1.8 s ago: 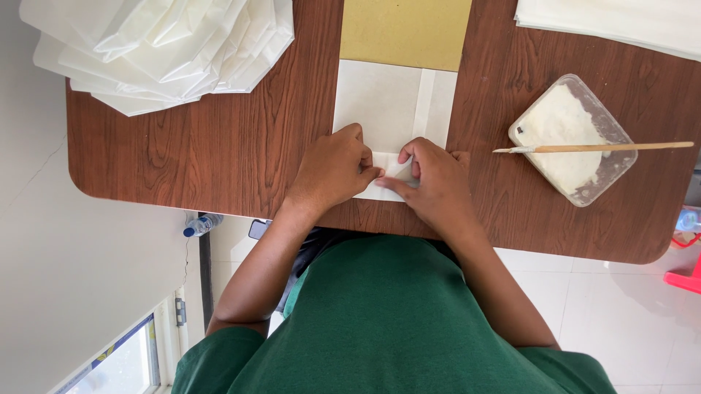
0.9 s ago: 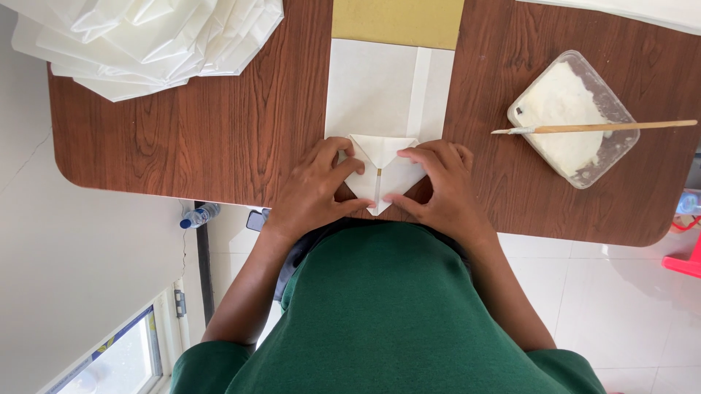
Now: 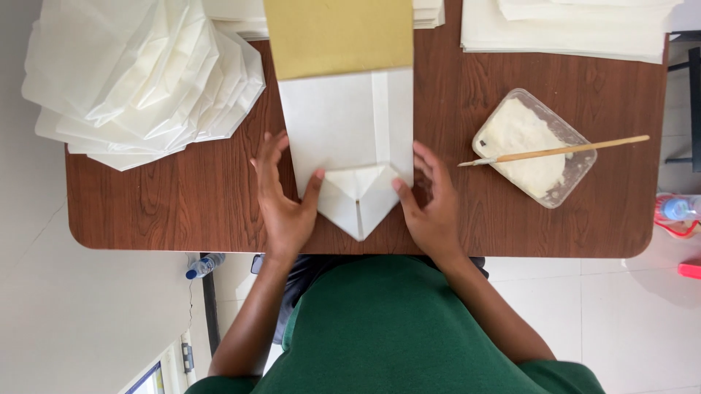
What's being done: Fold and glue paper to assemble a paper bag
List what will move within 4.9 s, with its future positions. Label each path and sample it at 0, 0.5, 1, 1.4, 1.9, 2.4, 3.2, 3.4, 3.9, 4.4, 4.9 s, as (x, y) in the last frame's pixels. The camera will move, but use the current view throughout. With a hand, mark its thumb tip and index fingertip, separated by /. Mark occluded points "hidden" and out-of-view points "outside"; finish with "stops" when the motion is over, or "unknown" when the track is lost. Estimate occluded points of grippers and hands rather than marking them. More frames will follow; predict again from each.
white paper bag: (350, 144) (367, 124) (372, 123) (370, 119) (370, 117) (361, 120) (354, 127) stops
yellow cardboard template: (342, 42) (331, 66) stops
wooden glue brush: (554, 151) (554, 151) (621, 158) (697, 207) outside (565, 182) (462, 244) (469, 242) (471, 239) (476, 242) (484, 236)
left hand: (323, 171)/(286, 137) (360, 194)/(359, 178) (385, 197)/(383, 186) (379, 194)/(379, 186) (374, 189)/(379, 183) (347, 192)/(360, 167) (341, 188)/(356, 171) (341, 187)/(356, 170) (326, 184)/(355, 172) stops
right hand: (393, 180)/(413, 145) (614, 157)/(611, 175) (655, 148)/(641, 155) outside/(690, 197) outside (582, 179)/(575, 184) (443, 243)/(436, 235) (447, 239)/(442, 234) (445, 234)/(437, 231) (451, 237)/(444, 234) (461, 231)/(451, 227)

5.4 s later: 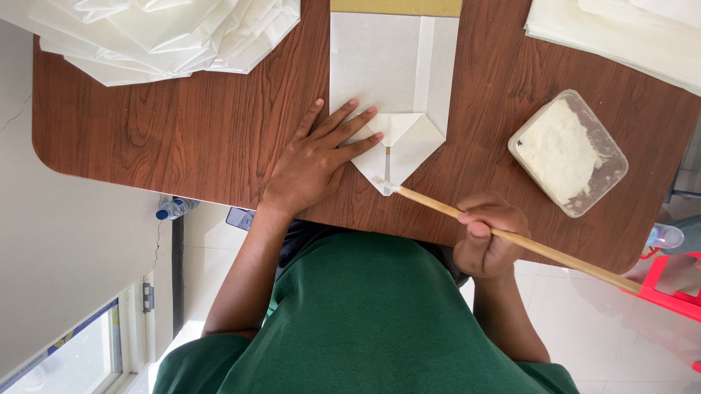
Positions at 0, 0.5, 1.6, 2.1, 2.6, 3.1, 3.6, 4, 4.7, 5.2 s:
wooden glue brush: (504, 233) (493, 230) (508, 254) (512, 253) (510, 231) (518, 208) (517, 239) (502, 231) (488, 232) (524, 207)
left hand: (349, 150)/(381, 140) (349, 150)/(381, 140) (368, 157)/(381, 140) (366, 156)/(381, 141) (368, 157)/(382, 140) (367, 158)/(380, 141) (366, 157)/(382, 140) (362, 153)/(381, 140) (341, 142)/(380, 141) (343, 144)/(380, 140)
right hand: (478, 223)/(464, 216) (467, 221)/(454, 213) (487, 245)/(470, 235) (506, 243)/(487, 232) (495, 220)/(478, 212) (512, 193)/(489, 198) (509, 231)/(485, 222) (477, 219)/(462, 216) (467, 220)/(451, 215) (515, 186)/(493, 190)

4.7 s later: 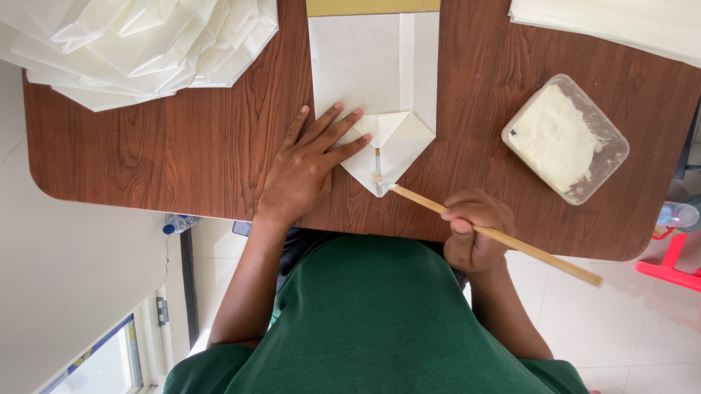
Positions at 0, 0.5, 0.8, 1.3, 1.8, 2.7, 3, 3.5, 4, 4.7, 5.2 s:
white paper bag: (375, 91) (374, 90) (382, 91) (381, 92) (372, 87) (367, 98) stops
wooden glue brush: (484, 229) (520, 201) (593, 193) (611, 170) (590, 165) stops
left hand: (330, 148)/(368, 144) (332, 150)/(369, 143) (333, 146)/(372, 133) (336, 150)/(373, 141) (334, 143)/(365, 141) (342, 156)/(359, 144) (344, 170)/(356, 150) (340, 170)/(357, 150) (353, 170)/(354, 151) (351, 162)/(349, 149) (346, 165)/(366, 151)
right hand: (460, 219)/(445, 215) (507, 181)/(486, 186) (619, 186)/(616, 173) (647, 154)/outside (639, 186)/(620, 199) (370, 207)/(378, 209) (369, 188)/(378, 189) (398, 177)/(401, 174) (395, 167)/(403, 172) (388, 159)/(395, 162) (383, 154)/(393, 161)

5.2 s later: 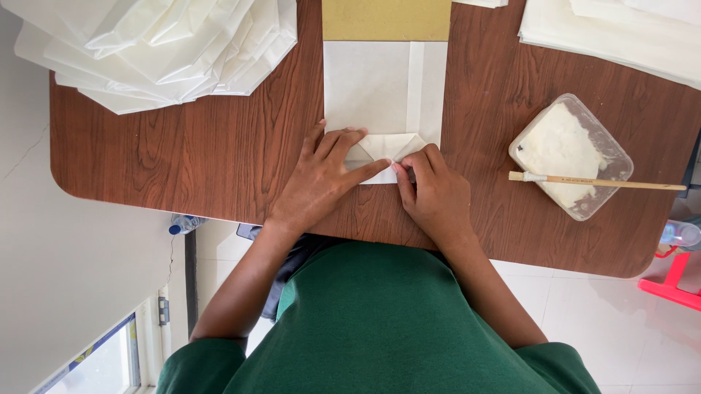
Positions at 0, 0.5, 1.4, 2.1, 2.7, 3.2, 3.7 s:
white paper bag: (384, 109) (384, 111) (382, 115) (384, 113) (387, 121) (416, 142) (299, 252)
yellow cardboard template: (386, 21) (386, 21) (386, 21) (386, 21) (386, 21) (408, 12) (71, 226)
left hand: (361, 173)/(381, 161) (365, 178)/(375, 161) (357, 180)/(368, 161) (377, 185)/(380, 165) (388, 209)/(386, 166) (339, 201)/(318, 163) (78, 291)/(104, 259)
right hand: (398, 164)/(407, 171) (410, 175)/(424, 162) (385, 174)/(405, 131) (400, 171)/(406, 179) (408, 175)/(442, 150) (444, 215)/(484, 187) (382, 278)/(377, 260)

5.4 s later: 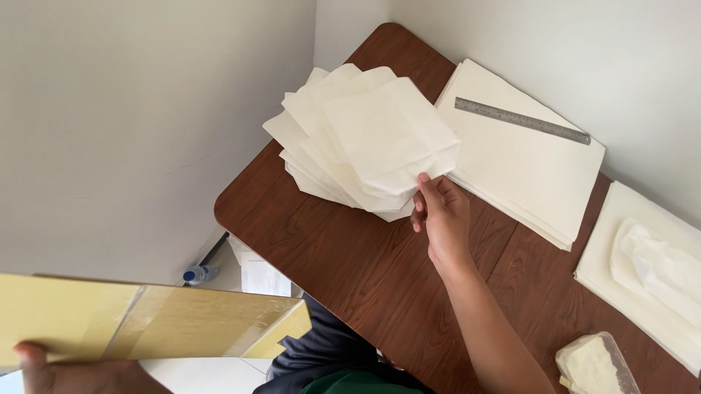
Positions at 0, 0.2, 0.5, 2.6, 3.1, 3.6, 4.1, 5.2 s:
yellow cardboard template: (137, 321) (167, 290) (262, 273) (460, 344) (478, 364) outside outside (540, 289)
white paper sheet: (526, 159) (526, 159) (526, 159) (550, 165) (573, 140) outside (447, 263) (436, 301)
left hand: (28, 333)/(67, 367) (98, 307)/(90, 261) (215, 288)/(203, 257) (537, 172)/(535, 173) (551, 139)/(548, 139) (666, 232)/(668, 244) (453, 345)/(463, 330) (424, 316)/(439, 296)
right hand: (423, 176)/(423, 200) (424, 177)/(428, 211) (464, 268)/(427, 272) outside/(493, 384) outside/(494, 389) outside/(501, 393) outside (525, 364)/(558, 345)

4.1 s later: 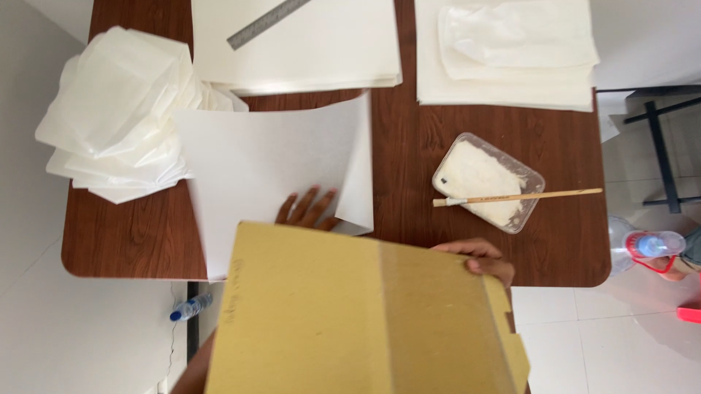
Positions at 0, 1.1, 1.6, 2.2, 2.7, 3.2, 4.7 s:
yellow cardboard template: (367, 315) (325, 146) (326, 148) (329, 151) (336, 152) stops
white paper sheet: (279, 175) (293, 213) (297, 214) (297, 214) (297, 214) (297, 214) (350, 209)
left hand: (338, 237)/(340, 219) (290, 233)/(289, 208) (295, 228)/(285, 197) (297, 228)/(286, 196) (297, 227)/(286, 196) (297, 227)/(287, 197) (357, 275)/(353, 279)
right hand: (472, 265)/(433, 247) (379, 214)/(402, 179) (364, 252)/(362, 227) (378, 246)/(364, 227) (369, 248)/(361, 227) (370, 249)/(362, 228) (371, 252)/(371, 221)

